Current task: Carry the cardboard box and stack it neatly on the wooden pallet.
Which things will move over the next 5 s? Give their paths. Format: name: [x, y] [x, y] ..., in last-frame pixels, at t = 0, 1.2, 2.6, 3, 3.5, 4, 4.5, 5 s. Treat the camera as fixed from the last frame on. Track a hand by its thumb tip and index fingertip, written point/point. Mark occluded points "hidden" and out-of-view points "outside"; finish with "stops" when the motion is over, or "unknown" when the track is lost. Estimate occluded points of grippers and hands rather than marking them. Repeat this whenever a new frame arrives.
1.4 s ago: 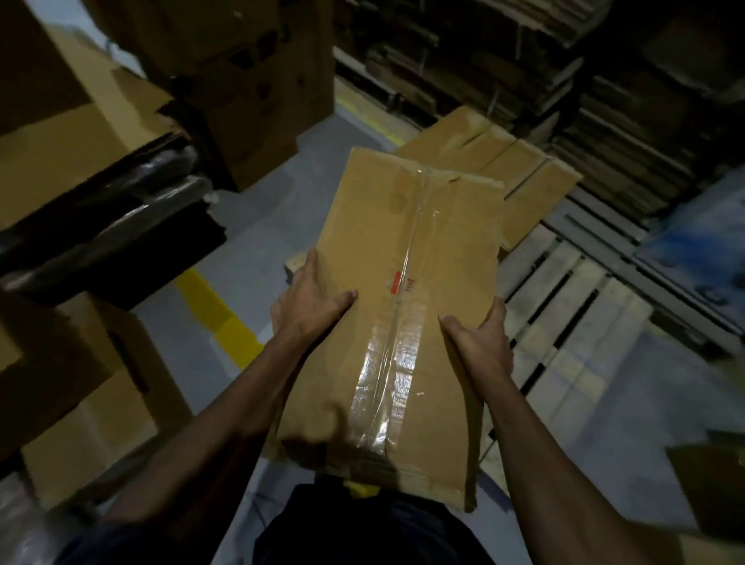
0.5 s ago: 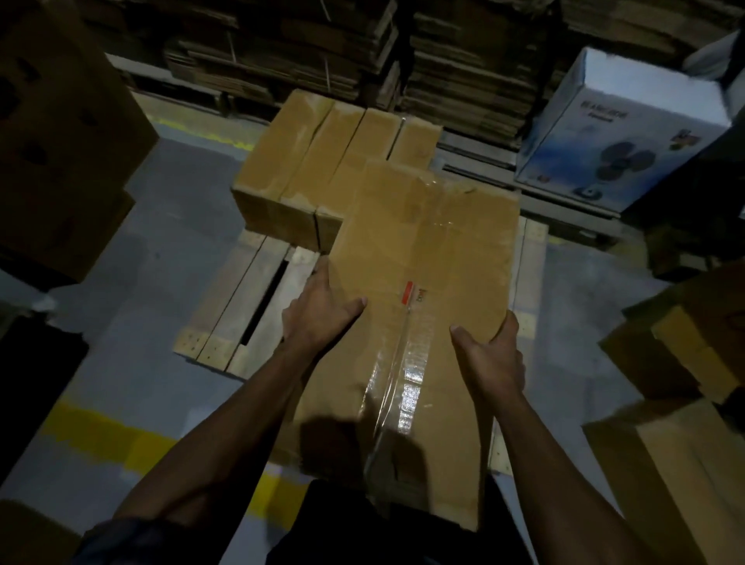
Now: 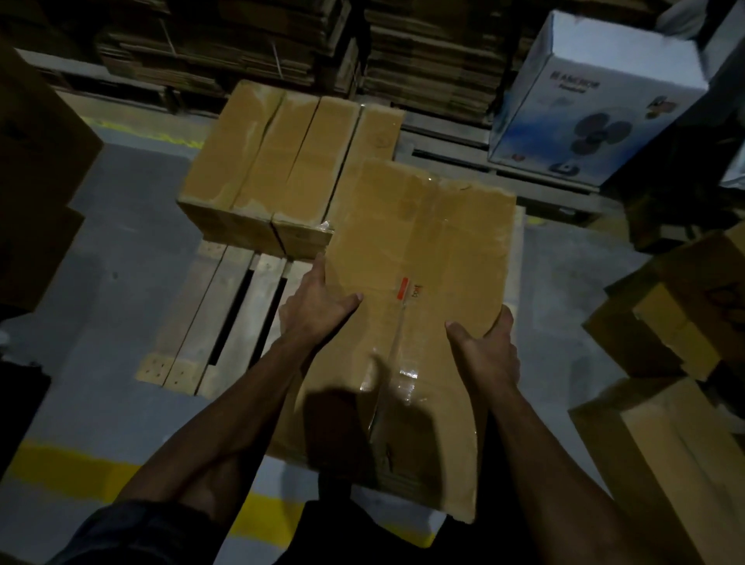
cardboard box with red tape mark: [398, 324] [412, 244] [417, 221] [423, 209] [426, 197] [426, 193] [426, 190] [420, 197]
left hand: [363, 292]/[328, 258] [411, 217]/[387, 207] [384, 268]/[370, 232] [377, 275]/[374, 233] [369, 253]/[369, 230] [366, 248]/[367, 231] [367, 255]/[369, 228] [379, 293]/[367, 282]
right hand: [450, 318]/[500, 306] [457, 229]/[482, 223] [425, 302]/[434, 269] [432, 285]/[437, 257] [433, 268]/[439, 240] [434, 261]/[439, 236] [435, 260]/[440, 232] [435, 289]/[444, 282]

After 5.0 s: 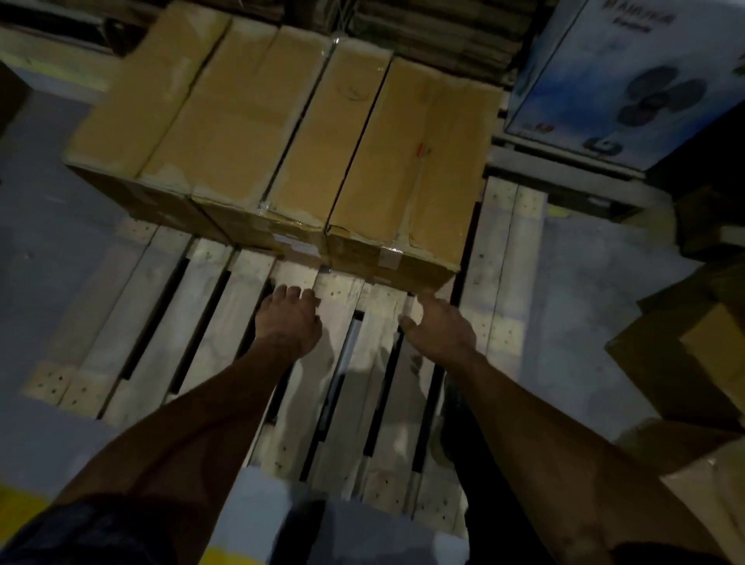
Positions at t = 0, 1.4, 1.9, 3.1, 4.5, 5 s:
left hand: [319, 314]/[306, 294] outside outside outside outside outside
right hand: [400, 314]/[417, 301] outside outside outside unknown

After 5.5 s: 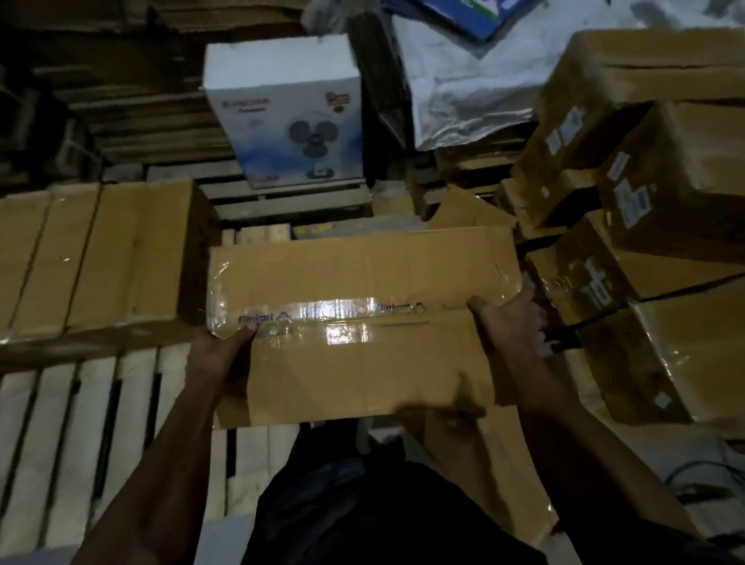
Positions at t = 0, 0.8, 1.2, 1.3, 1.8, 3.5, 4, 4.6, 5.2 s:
cardboard box with Flipkart tape: [363, 324] [217, 368] [216, 362] [224, 359] [246, 373] [262, 358] [257, 299] [256, 260] [254, 258]
left hand: [255, 322]/[237, 318] [66, 440]/[69, 461] [106, 433]/[119, 465] [126, 426]/[140, 461] [182, 434]/[198, 447] [199, 365]/[182, 349] [202, 294]/[182, 289] [210, 256]/[185, 255] [192, 297]/[178, 280]
right hand: [471, 298]/[526, 287] [255, 284]/[298, 254] [228, 260]/[254, 235] [230, 258]/[252, 233] [240, 285]/[252, 266] [239, 362]/[284, 341] [257, 290]/[285, 265] [256, 248]/[277, 226] [254, 271]/[262, 253]

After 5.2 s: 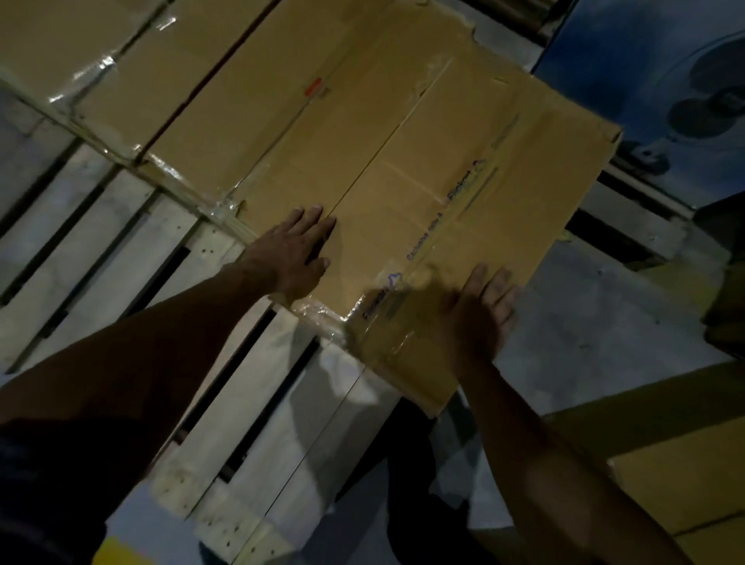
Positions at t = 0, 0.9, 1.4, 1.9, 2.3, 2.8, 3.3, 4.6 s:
left hand: [330, 260]/[330, 210] [282, 288]/[293, 240] [288, 275]/[293, 243] [284, 276]/[289, 245] [290, 331]/[279, 284] outside/[197, 530] unknown
right hand: [453, 289]/[488, 264] [381, 364]/[405, 311] [388, 350]/[413, 295] [389, 348]/[414, 292] [400, 371]/[423, 319] outside unknown

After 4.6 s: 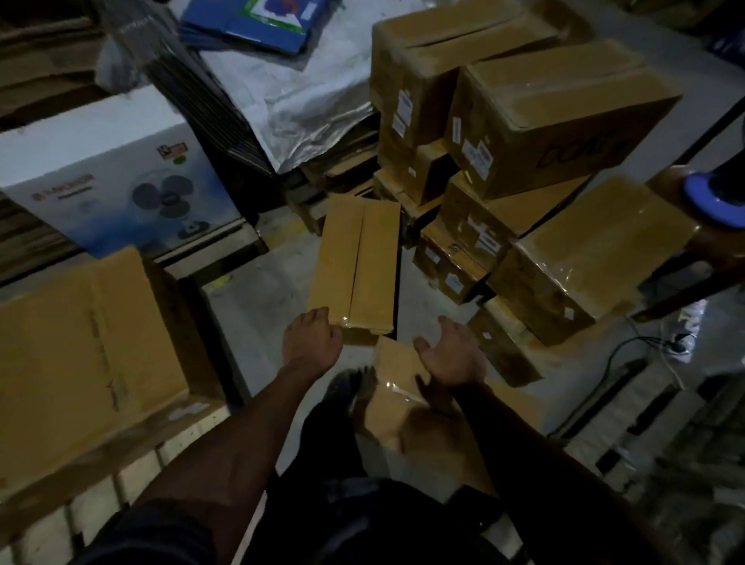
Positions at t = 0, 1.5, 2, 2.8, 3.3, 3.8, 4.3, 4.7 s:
plain cardboard box with clear tape: [359, 263] [358, 257] [346, 248] [304, 279] [163, 498] outside hidden hidden
left hand: [337, 322]/[324, 313] [328, 263]/[324, 278] [319, 249]/[313, 258] [251, 342]/[238, 342] outside outside unknown

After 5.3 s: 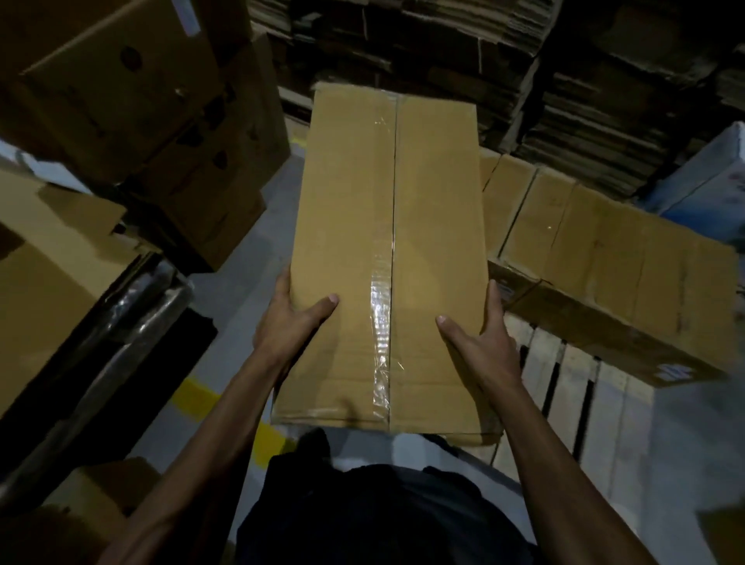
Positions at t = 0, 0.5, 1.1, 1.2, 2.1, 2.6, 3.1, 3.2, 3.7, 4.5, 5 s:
plain cardboard box with clear tape: [390, 259] [387, 248] [367, 275] [362, 278] [372, 296] [373, 295] [375, 300] [373, 300] [376, 298] [376, 297] [371, 295]
left hand: [335, 294]/[298, 260] [335, 261]/[317, 235] [325, 277]/[315, 259] [324, 279]/[316, 261] [336, 301]/[331, 288] [338, 286]/[339, 280] [362, 264]/[356, 249] [363, 264]/[355, 249] [363, 260]/[357, 245] [362, 261]/[353, 245] [326, 330]/[323, 305]
right hand: [439, 312]/[496, 279] [419, 299]/[480, 286] [386, 312]/[430, 314] [379, 314]/[421, 317] [377, 341]/[407, 338] [387, 334]/[411, 331] [405, 290]/[428, 294] [404, 289]/[426, 294] [408, 286]/[431, 291] [408, 288]/[435, 291] [372, 361]/[392, 347]

